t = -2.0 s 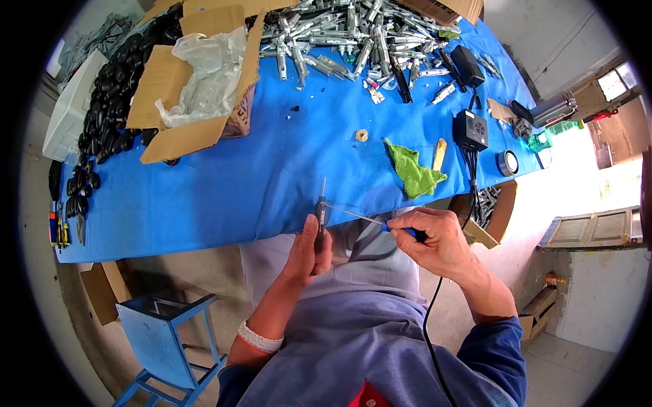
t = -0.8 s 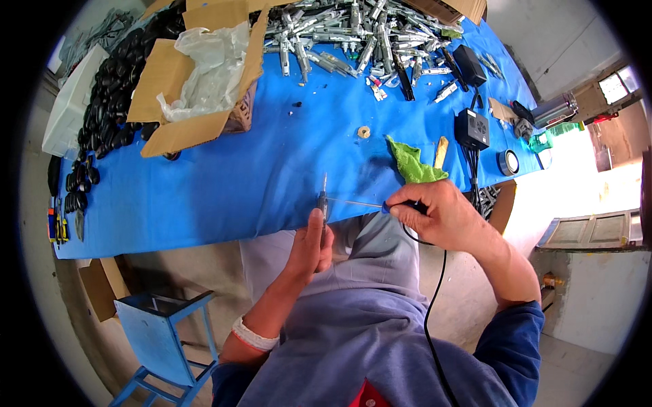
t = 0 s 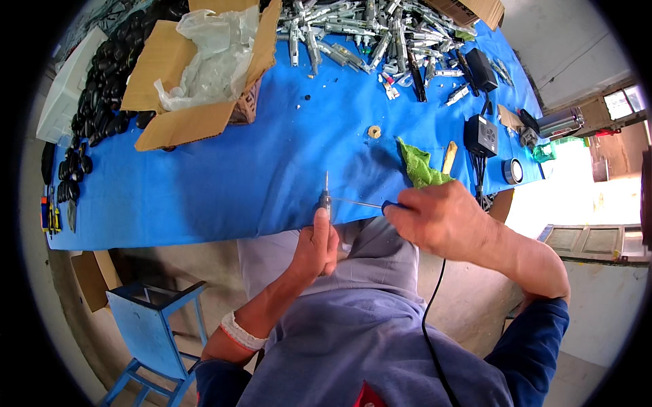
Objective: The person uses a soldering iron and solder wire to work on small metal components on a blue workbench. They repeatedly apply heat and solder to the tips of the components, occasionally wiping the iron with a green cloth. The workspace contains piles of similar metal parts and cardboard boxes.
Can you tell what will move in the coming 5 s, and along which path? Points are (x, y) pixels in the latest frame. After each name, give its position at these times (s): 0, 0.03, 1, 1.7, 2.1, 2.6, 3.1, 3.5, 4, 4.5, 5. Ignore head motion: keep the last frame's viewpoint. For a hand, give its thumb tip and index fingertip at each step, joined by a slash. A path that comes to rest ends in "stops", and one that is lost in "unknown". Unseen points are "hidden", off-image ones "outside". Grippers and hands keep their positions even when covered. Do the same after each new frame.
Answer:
blue-handled screwdriver: (385, 208) (385, 209) (378, 200) (382, 192) (366, 185) (345, 161) (342, 158) (355, 146) (333, 158) (310, 171) (339, 157)
right hand: (409, 225)/(414, 219) (409, 227)/(414, 221) (406, 216)/(408, 207) (393, 188)/(400, 184) (379, 139)/(376, 156) (407, 86)/(367, 115) (348, 101)/(344, 156) (383, 107)/(352, 125) (354, 118)/(340, 151) (300, 138)/(307, 176) (369, 113)/(331, 141)

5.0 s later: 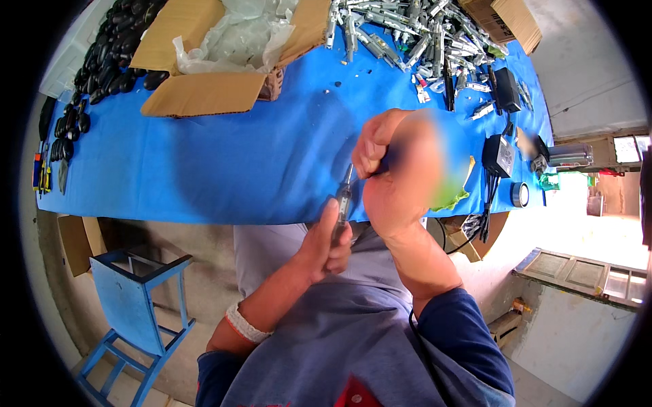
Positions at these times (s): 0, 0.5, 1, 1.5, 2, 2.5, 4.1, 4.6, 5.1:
slim metal component with pin: (343, 202) (337, 228) (344, 202) (339, 220) (346, 203) hidden (349, 203) (348, 209) (352, 205)
blue-handled screwdriver: (385, 163) (386, 163) (386, 164) (391, 175) (395, 185) (407, 191) (484, 229) (443, 211) (466, 202)
green cloth: (450, 190) (450, 190) (450, 190) (450, 190) (450, 190) (450, 190) (431, 164) (347, 189) (387, 181)
right hand: (428, 124)/(378, 143) (362, 170)/(365, 196) (441, 125)/(403, 130) (389, 143)/(369, 192) (497, 156)/(455, 191) (506, 179)/(462, 208) (436, 179)/(440, 166) (377, 205)/(365, 187) (406, 195)/(394, 180)

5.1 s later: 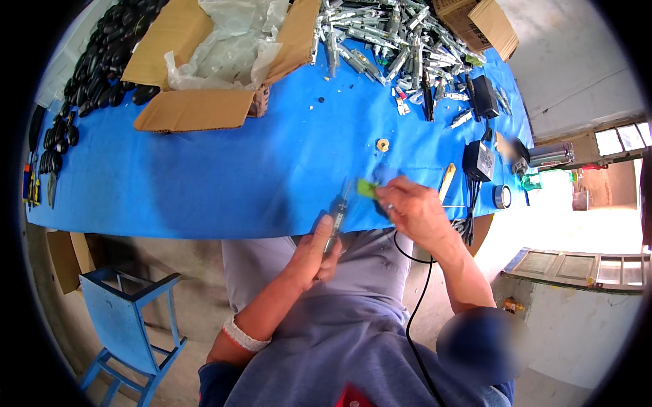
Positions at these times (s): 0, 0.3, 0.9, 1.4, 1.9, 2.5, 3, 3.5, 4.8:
blue-handled screwdriver: (448, 207) (443, 170) (406, 211) (395, 209) (392, 208) (392, 206) (390, 206) (413, 194) (391, 203)
green cloth: (371, 191) (406, 170) (415, 158) stops
right hand: (390, 204)/(378, 190) (430, 158)/(431, 149) (496, 195)/(451, 222) (479, 199)/(436, 224) (477, 197)/(430, 224) (478, 191)/(432, 219) (475, 191)/(427, 222) (488, 174)/(438, 170) (489, 200)/(439, 200)

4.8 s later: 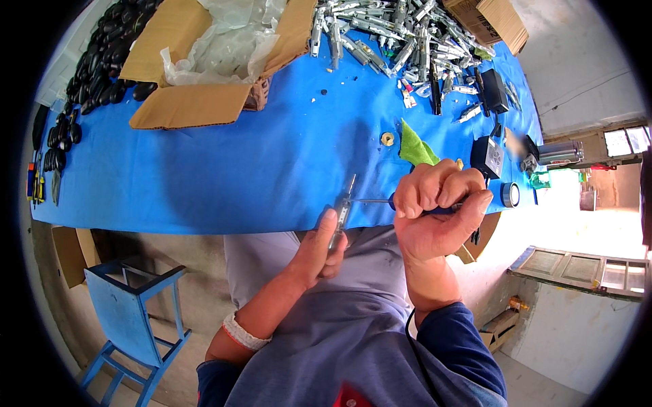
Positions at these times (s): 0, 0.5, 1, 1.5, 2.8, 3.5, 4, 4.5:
slim metal component with pin: (344, 210) (344, 210) (344, 210) (343, 208) (338, 241) (343, 210) stops
blue-handled screwdriver: (393, 201) (394, 200) (390, 201) (389, 174) (359, 199) (383, 178) (408, 178) (429, 230)
right hand: (497, 201)/(444, 199) (497, 200)/(445, 200) (489, 192)/(438, 199) (434, 127)/(403, 163) (374, 183)/(349, 210) (422, 150)/(391, 151) (444, 179)/(398, 194) (510, 219)/(478, 236)

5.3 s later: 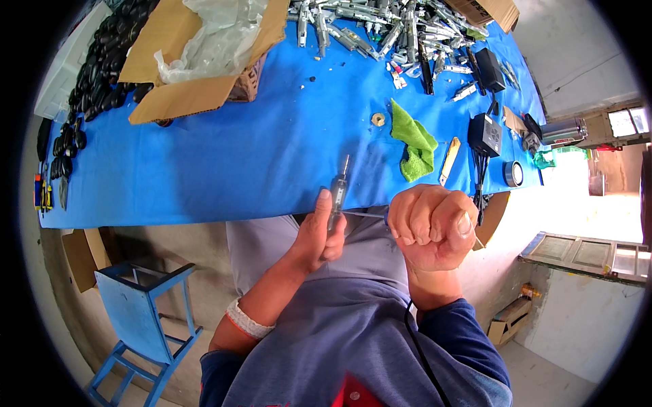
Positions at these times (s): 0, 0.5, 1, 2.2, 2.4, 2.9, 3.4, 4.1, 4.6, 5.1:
blue-handled screwdriver: (386, 217) (386, 214) hidden (378, 214) (369, 210) (347, 208) (374, 211) (394, 220) (365, 205) (359, 204)

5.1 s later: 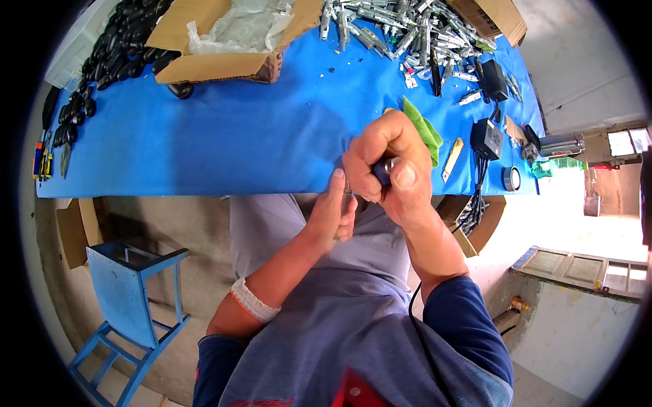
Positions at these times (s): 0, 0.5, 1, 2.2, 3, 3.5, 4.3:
slim metal component with pin: (346, 192) (351, 178) (352, 176) (348, 177) (350, 177) (349, 177) (346, 186)
blue-handled screwdriver: (382, 171) (412, 180) (378, 169) (411, 207) (408, 171) (415, 165) (402, 188)
right hand: (409, 172)/(368, 165) (434, 168)/(395, 190) (414, 149)/(387, 151) (436, 196)/(400, 209) (450, 151)/(402, 169) (459, 145)/(414, 168) (421, 162)/(393, 176)

